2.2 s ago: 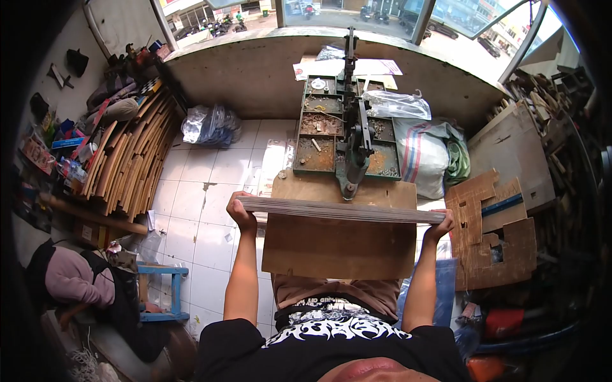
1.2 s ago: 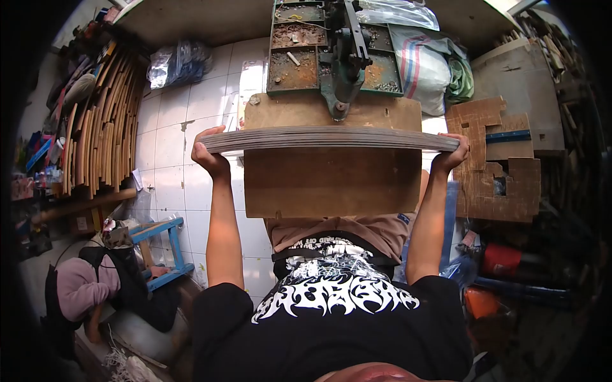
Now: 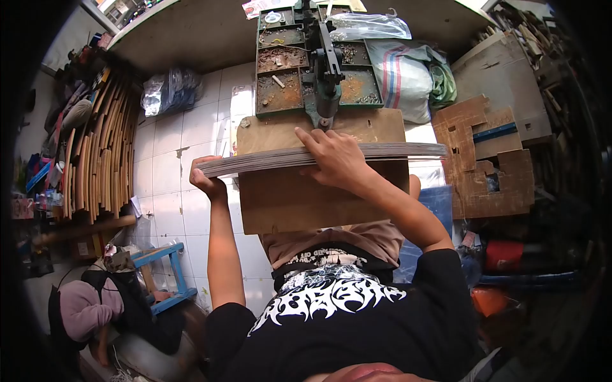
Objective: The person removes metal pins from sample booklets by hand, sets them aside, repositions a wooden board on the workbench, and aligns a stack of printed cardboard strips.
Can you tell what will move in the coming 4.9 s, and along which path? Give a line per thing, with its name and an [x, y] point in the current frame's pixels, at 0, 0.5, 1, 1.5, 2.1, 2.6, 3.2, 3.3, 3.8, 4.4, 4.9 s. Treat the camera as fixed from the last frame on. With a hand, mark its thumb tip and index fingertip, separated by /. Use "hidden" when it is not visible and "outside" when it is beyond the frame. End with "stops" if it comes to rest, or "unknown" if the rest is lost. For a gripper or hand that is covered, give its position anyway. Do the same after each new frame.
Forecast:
stack of printed cardboard strips: [323, 155] [331, 156] [328, 156] [334, 163] [365, 161] [453, 204] [398, 282] [395, 280] [437, 193] [392, 94] [357, 109]
left hand: [194, 168]/[212, 161] [194, 171]/[211, 162] [194, 171]/[211, 162] [191, 171]/[214, 153] [214, 151]/[218, 133] [306, 150]/[296, 137] [339, 143]/[300, 120] [339, 142]/[301, 120] [335, 143]/[306, 119] [341, 145]/[304, 114] [338, 146]/[304, 133]
right hand: [306, 173]/[302, 130] [320, 158]/[318, 152] [319, 164]/[315, 155] [325, 174]/[331, 160] [375, 181]/[386, 165] [452, 214]/[461, 214] [386, 292]/[396, 297] [384, 291]/[393, 295] [436, 197]/[443, 199] [390, 98]/[397, 97] [359, 101]/[363, 102]

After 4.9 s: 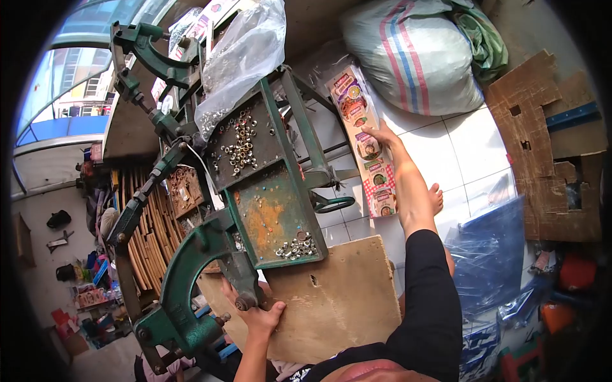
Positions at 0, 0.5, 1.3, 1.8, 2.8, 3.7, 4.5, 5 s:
left hand: [283, 305]/[249, 280] [283, 307]/[232, 280] [282, 307]/[242, 282] [280, 309]/[244, 284] [282, 304]/[231, 281] [281, 304]/[233, 278] [280, 303]/[238, 278] [282, 301]/[230, 282]
right hand: [362, 129]/[372, 122] [369, 140]/[381, 129] [369, 135]/[382, 117] [374, 131]/[381, 119] [420, 173]/[413, 185] [409, 194]/[407, 195] [383, 190]/[400, 170] [398, 180]/[402, 179]

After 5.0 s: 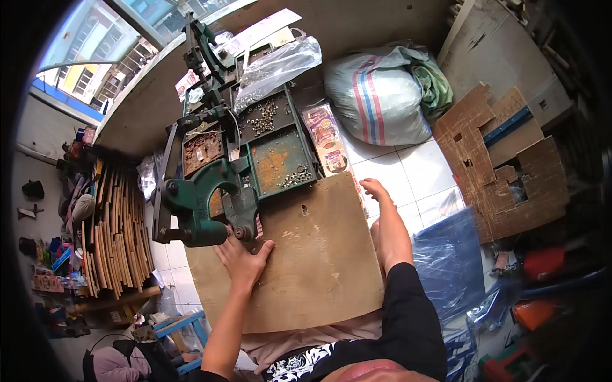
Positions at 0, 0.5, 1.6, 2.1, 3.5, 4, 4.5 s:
left hand: [271, 244]/[226, 226] [248, 248]/[221, 229] [217, 263]/[206, 249] [203, 263]/[201, 251] [209, 262]/[206, 253] [212, 261]/[209, 253] [225, 272]/[211, 256]
right hand: [358, 182]/[362, 185] [392, 238]/[388, 234] [268, 315]/[263, 290] [220, 278]/[210, 260] [255, 337]/[247, 310] [275, 355]/[265, 344] [289, 331]/[284, 314]

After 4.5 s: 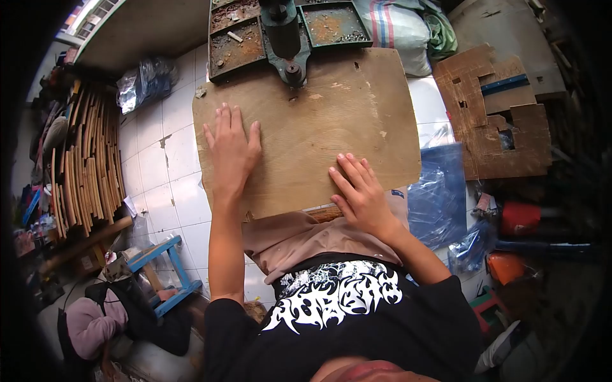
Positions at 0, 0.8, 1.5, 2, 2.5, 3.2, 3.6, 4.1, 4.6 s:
left hand: [254, 124]/[237, 106] [222, 176]/[198, 159] [229, 218]/[208, 201] [228, 214]/[207, 201] [227, 214]/[216, 204] [237, 217]/[245, 223] [229, 217]/[233, 212] stops
right hand: [335, 197]/[333, 170] [332, 199]/[327, 171] [306, 213]/[290, 185] [307, 210]/[291, 185] [389, 152]/[401, 131] [399, 152]/[411, 138] [401, 152]/[414, 137] [402, 147]/[414, 131] [401, 147]/[413, 132]

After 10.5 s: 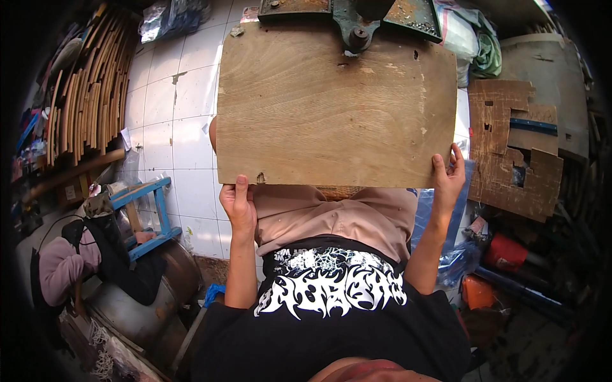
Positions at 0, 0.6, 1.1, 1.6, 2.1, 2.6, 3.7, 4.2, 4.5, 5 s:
left hand: [240, 177]/[243, 169] [242, 175]/[245, 170] [240, 176]/[243, 170] [241, 175]/[244, 172] [243, 174]/[244, 169] [245, 172]/[245, 168] [243, 169]/[245, 166] [243, 170]/[246, 165] [207, 183]/[203, 174] [328, 87]/[309, 51]
right hand: [437, 154]/[451, 144] [437, 153]/[452, 142] [438, 153]/[452, 143] [436, 153]/[451, 142] [437, 153]/[451, 142] [437, 152]/[452, 141] [439, 150]/[452, 140] [440, 149]/[453, 140] [447, 138]/[471, 124] [362, 95]/[379, 64]

